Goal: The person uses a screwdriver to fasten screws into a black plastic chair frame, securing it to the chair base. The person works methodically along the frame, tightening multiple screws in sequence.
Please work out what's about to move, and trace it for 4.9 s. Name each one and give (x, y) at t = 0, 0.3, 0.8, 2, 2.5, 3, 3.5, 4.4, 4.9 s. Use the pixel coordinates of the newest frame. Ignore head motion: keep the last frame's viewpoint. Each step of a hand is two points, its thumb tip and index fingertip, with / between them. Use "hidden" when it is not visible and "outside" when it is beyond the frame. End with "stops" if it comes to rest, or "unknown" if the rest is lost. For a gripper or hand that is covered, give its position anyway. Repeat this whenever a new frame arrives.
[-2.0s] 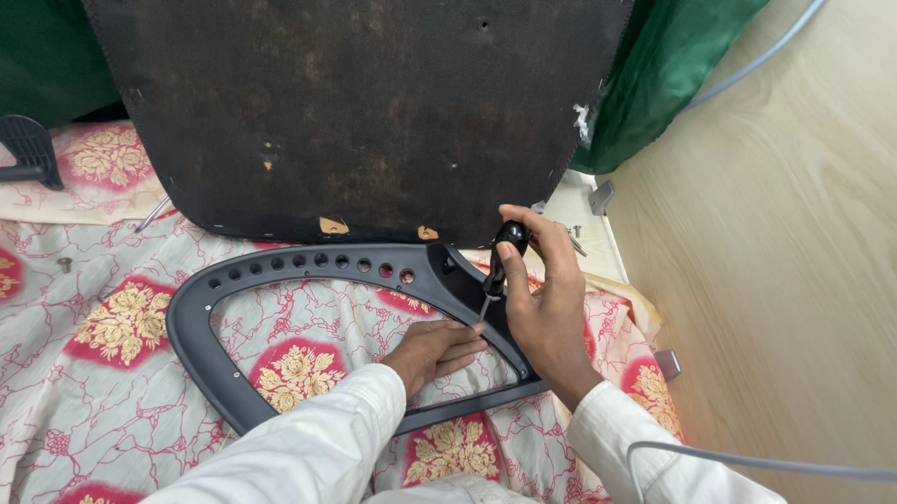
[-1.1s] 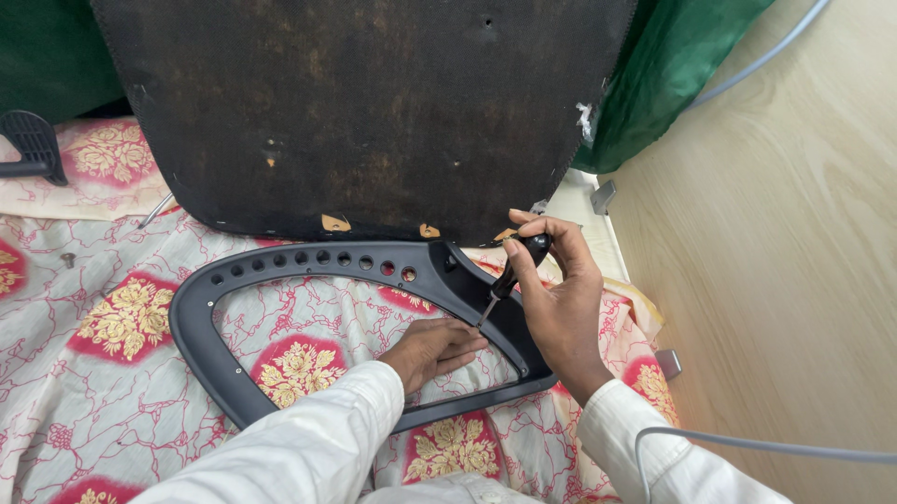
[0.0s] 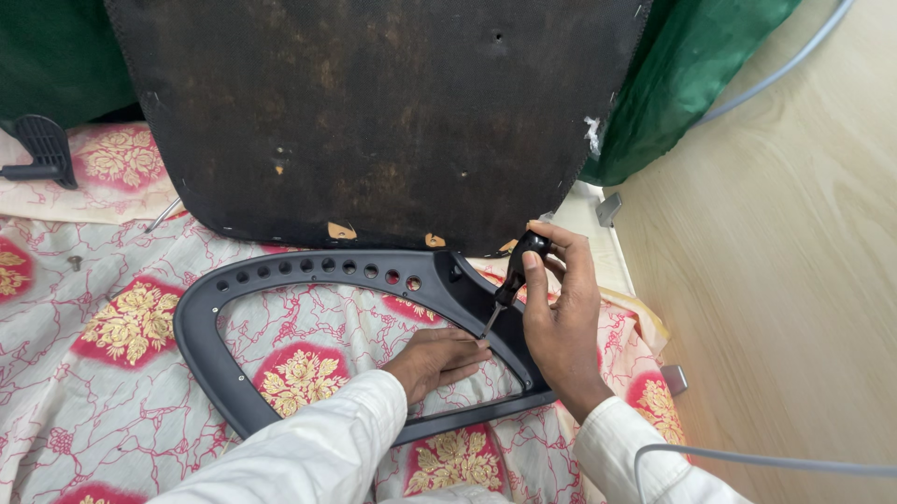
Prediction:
black-handled screwdriver: (514, 279) (505, 291) (512, 302) (498, 292) (523, 292) (522, 287) (513, 287) (510, 282) (514, 279)
left hand: (482, 345)/(478, 346) (469, 345)/(476, 345) (466, 348)/(474, 346) (472, 345)/(476, 343) (472, 330)/(478, 341) (468, 332)/(475, 338) (483, 343)/(479, 341) stops
right hand: (529, 254)/(535, 229) (501, 265)/(520, 246) (526, 277)/(535, 259) (495, 267)/(501, 250) (526, 256)/(546, 249) (535, 253)/(547, 241) (517, 255)/(527, 238) (521, 248)/(525, 239) (532, 246)/(535, 229)

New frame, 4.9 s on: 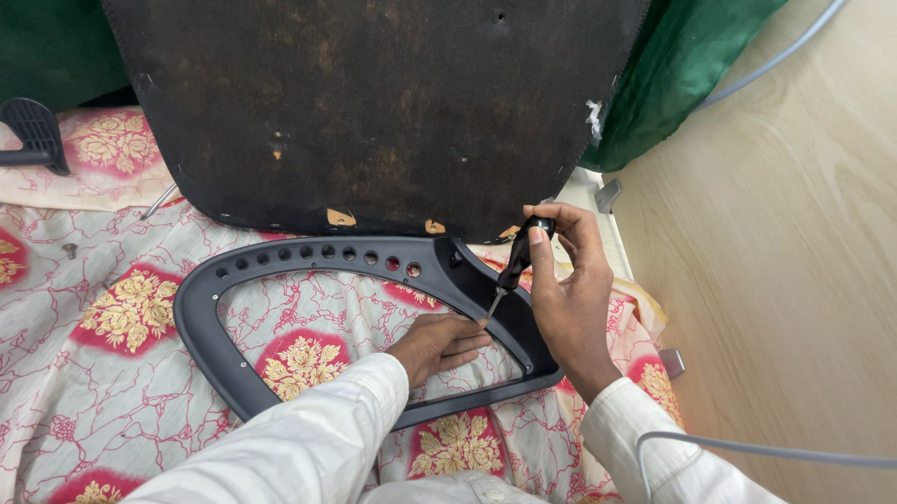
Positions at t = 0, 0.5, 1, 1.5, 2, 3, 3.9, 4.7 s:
black-handled screwdriver: (516, 265) (512, 268) (516, 269) (522, 271) (512, 266) (517, 261) (516, 276) (541, 277)
right hand: (533, 230)/(537, 212) (515, 233)/(528, 218) (529, 236)/(535, 219) (537, 239)/(544, 219) (514, 241)/(529, 216) (537, 238)/(539, 210) (540, 251)/(534, 227) (582, 257)/(587, 228)

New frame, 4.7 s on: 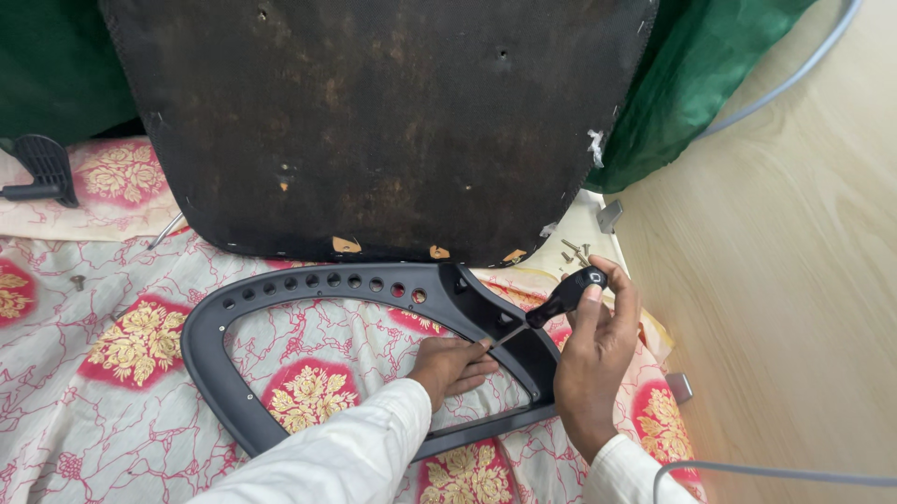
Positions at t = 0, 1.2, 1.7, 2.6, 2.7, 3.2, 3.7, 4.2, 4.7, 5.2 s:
black-handled screwdriver: (551, 307) (538, 301) (538, 308) (547, 308) (545, 310) (561, 329) (555, 346) (550, 337) (549, 321) (532, 323)
right hand: (592, 287)/(595, 258) (551, 277)/(564, 257) (551, 277)/(574, 260) (576, 289)/(593, 264) (570, 281)/(585, 259) (585, 311)/(605, 288) (568, 322)/(588, 314) (567, 325)/(587, 294) (578, 304)/(582, 273) (533, 310)/(537, 280)

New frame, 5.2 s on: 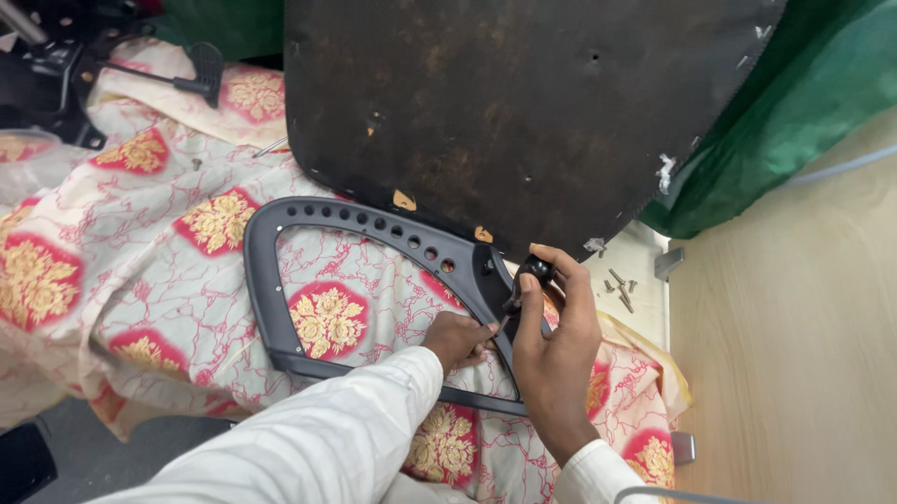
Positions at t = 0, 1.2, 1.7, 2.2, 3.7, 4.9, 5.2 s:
black-handled screwdriver: (521, 288) (555, 305) (561, 315) (572, 327) (557, 304) (557, 328) (558, 331)
right hand: (526, 277)/(539, 251) (572, 268)/(586, 251) (582, 289)/(600, 270) (607, 315)/(630, 294) (580, 296)/(605, 273) (583, 320)/(614, 301) (583, 327)/(616, 314)

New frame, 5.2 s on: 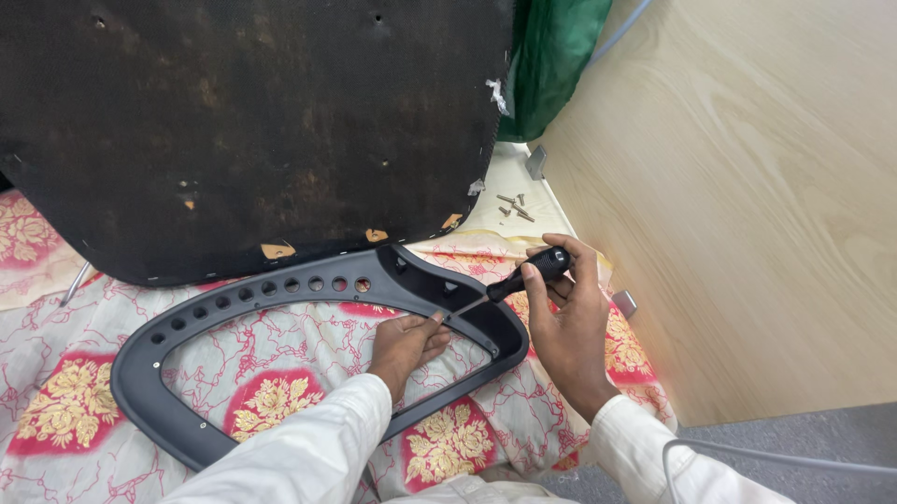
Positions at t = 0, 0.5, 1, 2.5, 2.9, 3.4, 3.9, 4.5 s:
black-handled screwdriver: (510, 284) (509, 293) (508, 292) (493, 285) (478, 288) (475, 277) (475, 274) (470, 268)
right hand: (529, 269)/(548, 242) (527, 282)/(548, 253) (528, 277)/(550, 251) (500, 278)/(518, 228) (474, 271)/(493, 238) (484, 262)/(494, 211) (477, 239)/(499, 230) (492, 242)/(484, 221)

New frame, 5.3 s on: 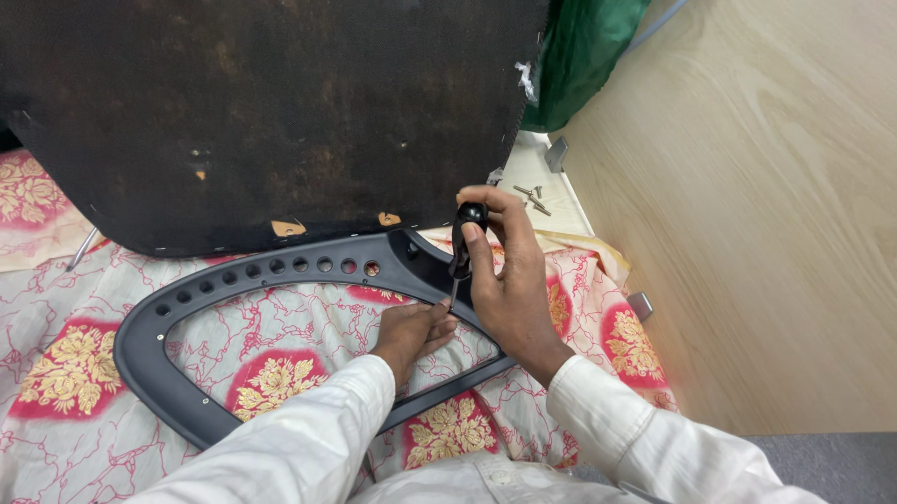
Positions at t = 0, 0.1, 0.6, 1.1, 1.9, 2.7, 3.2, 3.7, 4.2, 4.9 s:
black-handled screwdriver: (462, 252) (461, 256) (461, 271) (461, 274) (524, 272) (528, 275) (522, 269) (506, 258) (486, 268) (490, 259)
right hand: (468, 226)/(466, 201) (468, 227)/(459, 205) (452, 247)/(459, 233) (457, 259)/(460, 236) (570, 246)/(579, 233) (555, 231)/(581, 236) (551, 236)/(564, 230) (525, 231)/(537, 209) (502, 242)/(497, 215) (513, 231)/(503, 207)

